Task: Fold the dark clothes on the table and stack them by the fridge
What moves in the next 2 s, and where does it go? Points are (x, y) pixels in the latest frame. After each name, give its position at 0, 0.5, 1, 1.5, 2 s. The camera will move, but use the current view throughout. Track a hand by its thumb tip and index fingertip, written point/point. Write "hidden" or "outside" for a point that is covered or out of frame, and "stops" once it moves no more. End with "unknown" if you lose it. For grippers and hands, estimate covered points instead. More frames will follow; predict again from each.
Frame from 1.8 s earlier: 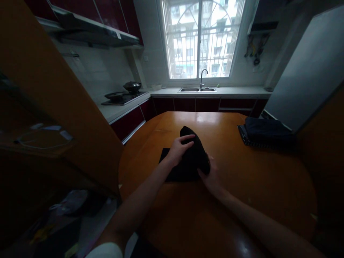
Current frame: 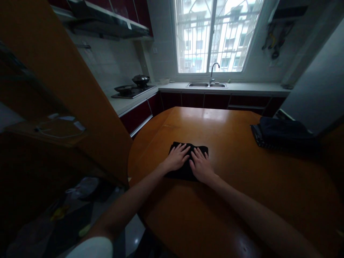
folded black garment: (187, 163) (186, 161) (187, 160) (237, 155) (291, 118)
left hand: (187, 156)/(190, 147) (173, 149)/(168, 142) (178, 156)/(174, 146) (224, 146)/(221, 139) (274, 116)/(274, 105)
right hand: (191, 160)/(191, 151) (205, 166)/(207, 156) (201, 162)/(202, 160) (260, 152)/(256, 150) (318, 117)/(316, 115)

